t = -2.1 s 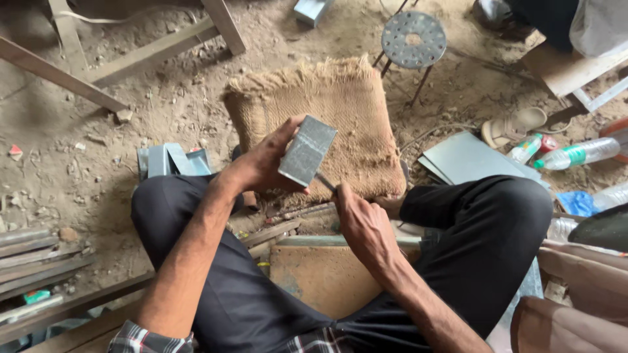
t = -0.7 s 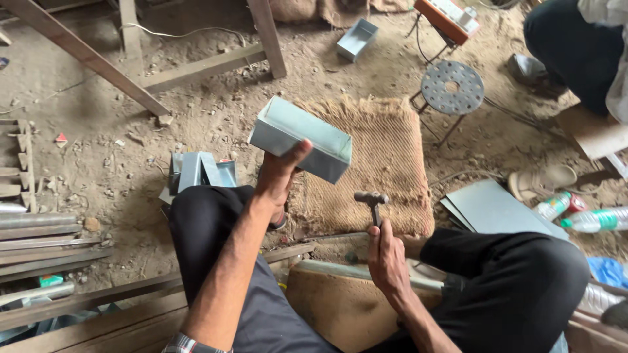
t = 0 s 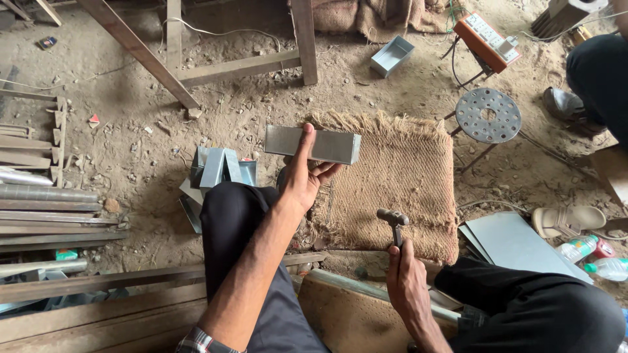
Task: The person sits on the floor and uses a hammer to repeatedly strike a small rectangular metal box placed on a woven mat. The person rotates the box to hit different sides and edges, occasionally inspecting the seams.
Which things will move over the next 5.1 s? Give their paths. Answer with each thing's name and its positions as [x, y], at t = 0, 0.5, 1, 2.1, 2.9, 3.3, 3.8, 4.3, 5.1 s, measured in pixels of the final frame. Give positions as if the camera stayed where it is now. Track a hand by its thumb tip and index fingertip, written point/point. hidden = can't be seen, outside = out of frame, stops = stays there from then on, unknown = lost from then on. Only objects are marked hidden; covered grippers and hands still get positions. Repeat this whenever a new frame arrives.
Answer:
rectangular sheet metal box: [313, 144] [311, 144] [324, 143] [340, 134] [335, 177] [340, 172] stops
ball-peen hammer: [396, 233] [397, 233] [398, 233] [400, 234] [407, 259] [406, 181] [497, 163] [574, 195] [390, 198]
left hand: [306, 132]/[322, 141] [308, 134]/[317, 145] [290, 130]/[334, 134] [378, 175]/[308, 110] [350, 194]/[350, 158] [348, 160]/[345, 161] [348, 159]/[345, 155] [348, 156]/[346, 150] [348, 155]/[345, 147]
right hand: [395, 246]/[396, 254] [397, 245]/[395, 253] [397, 245]/[395, 254] [399, 248]/[397, 253] [410, 267]/[395, 260] [407, 209]/[404, 209] [427, 211]/[427, 200] [469, 205]/[465, 201] [388, 225]/[391, 227]

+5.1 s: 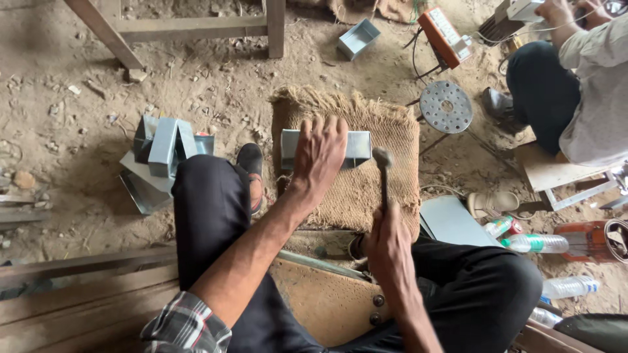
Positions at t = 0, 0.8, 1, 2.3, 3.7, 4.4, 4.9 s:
rectangular sheet metal box: [326, 148] [352, 150] [341, 165] [339, 175] [364, 173] [338, 128] [335, 124]
ball-peen hammer: [384, 184] [387, 247] [386, 235] [361, 237] [409, 248] [399, 243] [399, 240]
left hand: [335, 135]/[333, 127] [350, 163]/[339, 135] [362, 155]/[359, 131] [351, 156]/[362, 135] [364, 193]/[357, 141] [322, 121]/[335, 114] [289, 106]/[326, 100]
right hand: [382, 211]/[382, 213] [382, 267]/[379, 263] [384, 259]/[382, 259] [366, 256]/[375, 244] [403, 265]/[387, 269] [394, 263]/[381, 266] [394, 262]/[381, 264]

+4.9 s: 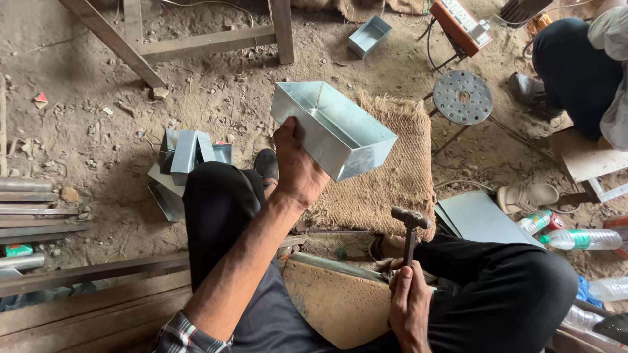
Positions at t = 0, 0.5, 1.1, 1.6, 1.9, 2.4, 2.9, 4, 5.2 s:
rectangular sheet metal box: [334, 129] [352, 136] [401, 221] [376, 214] [347, 175] [348, 175] [364, 161] [364, 182] [352, 179]
ball-peen hammer: [409, 243] [415, 242] [476, 225] [460, 213] [447, 215] [404, 218] [423, 246] [529, 320] [417, 240]
left hand: [286, 115]/[324, 107] [345, 139]/[331, 127] [370, 183]/[381, 179] [372, 187]/[378, 171] [347, 156]/[343, 148] [357, 163]/[351, 145] [376, 183]/[361, 143] [370, 169]/[379, 150] [353, 174]/[344, 165]
right hand: [405, 266]/[393, 268] [416, 259]/[397, 266] [455, 224]/[455, 233] [437, 228]/[427, 229] [447, 240]/[439, 249] [413, 241]/[414, 242] [420, 272]/[413, 282] [445, 282]/[440, 277] [412, 262]/[405, 270]

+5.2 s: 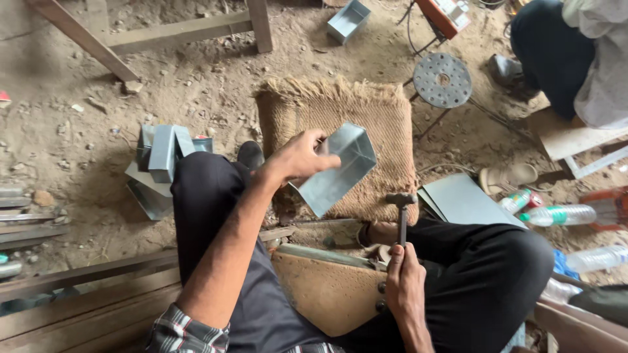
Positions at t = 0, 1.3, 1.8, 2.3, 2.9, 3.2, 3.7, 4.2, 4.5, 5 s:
rectangular sheet metal box: [334, 169] [331, 127] [323, 107] [332, 116] [341, 112] stops
ball-peen hammer: [402, 224] [403, 218] [402, 217] [394, 213] [380, 163] [373, 156] [391, 157] [400, 160] [384, 161] [391, 150]
left hand: [334, 163]/[325, 155] [291, 110]/[315, 121] [283, 107]/[317, 98] [360, 143]/[310, 95] stops
right hand: [399, 245]/[393, 254] [399, 237]/[392, 249] [399, 236]/[392, 248] [391, 242]/[396, 220] [395, 213]/[391, 171] [393, 208]/[382, 163] [400, 213]/[396, 170] [405, 210]/[407, 169] [396, 205]/[393, 170] [405, 207]/[400, 163]

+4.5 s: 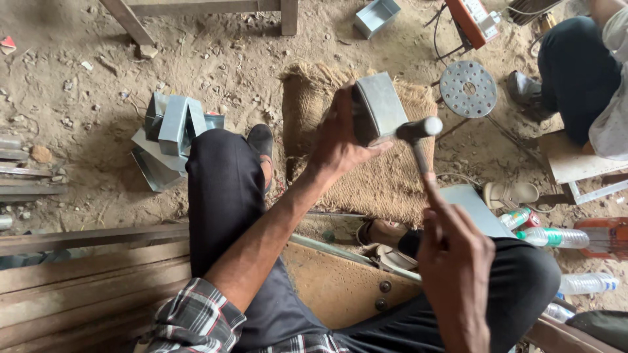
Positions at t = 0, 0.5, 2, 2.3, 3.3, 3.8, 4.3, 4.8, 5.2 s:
ball-peen hammer: [424, 165] [436, 155] [458, 149] [474, 147] [441, 154] [468, 162] [534, 167] [555, 168] [513, 158]
right hand: [428, 211]/[433, 175] [438, 214]/[444, 169] [450, 194]/[460, 161] [455, 188]/[467, 158] [437, 196]/[447, 165] [446, 201]/[462, 169] [494, 209]/[528, 183] [512, 216]/[552, 191] [487, 199]/[510, 165]

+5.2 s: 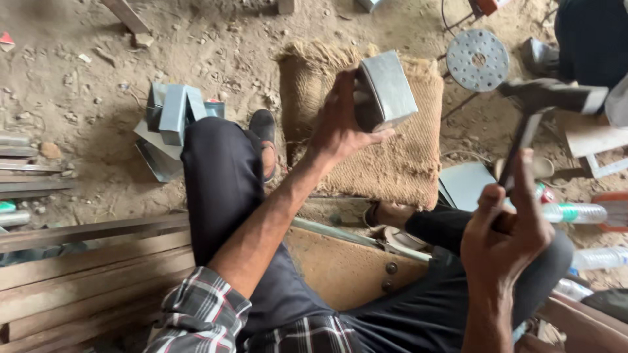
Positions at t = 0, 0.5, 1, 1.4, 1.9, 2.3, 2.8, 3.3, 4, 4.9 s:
rectangular sheet metal box: [385, 91] [386, 95] [384, 97] [385, 93] [385, 121] [392, 122] [388, 124] [388, 125] [346, 142] [339, 140]
ball-peen hammer: [521, 142] [515, 150] [527, 158] [411, 193] [545, 195] [417, 218] [432, 184] [540, 241] [441, 199] [444, 154]
left hand: [394, 135]/[356, 73] [394, 137]/[359, 73] [394, 141]/[361, 76] [390, 141]/[359, 76] [379, 166]/[381, 90] [380, 169]/[388, 95] [381, 167]/[390, 94] [374, 172]/[385, 94] [362, 157]/[363, 120] [380, 164]/[363, 117]
right hand: [492, 185]/[517, 149] [478, 191]/[508, 159] [477, 202]/[509, 180] [409, 231]/[416, 201] [503, 234]/[534, 209] [421, 256]/[424, 223] [455, 226]/[471, 199] [517, 272]/[554, 251] [440, 225]/[429, 222] [422, 174]/[422, 172]

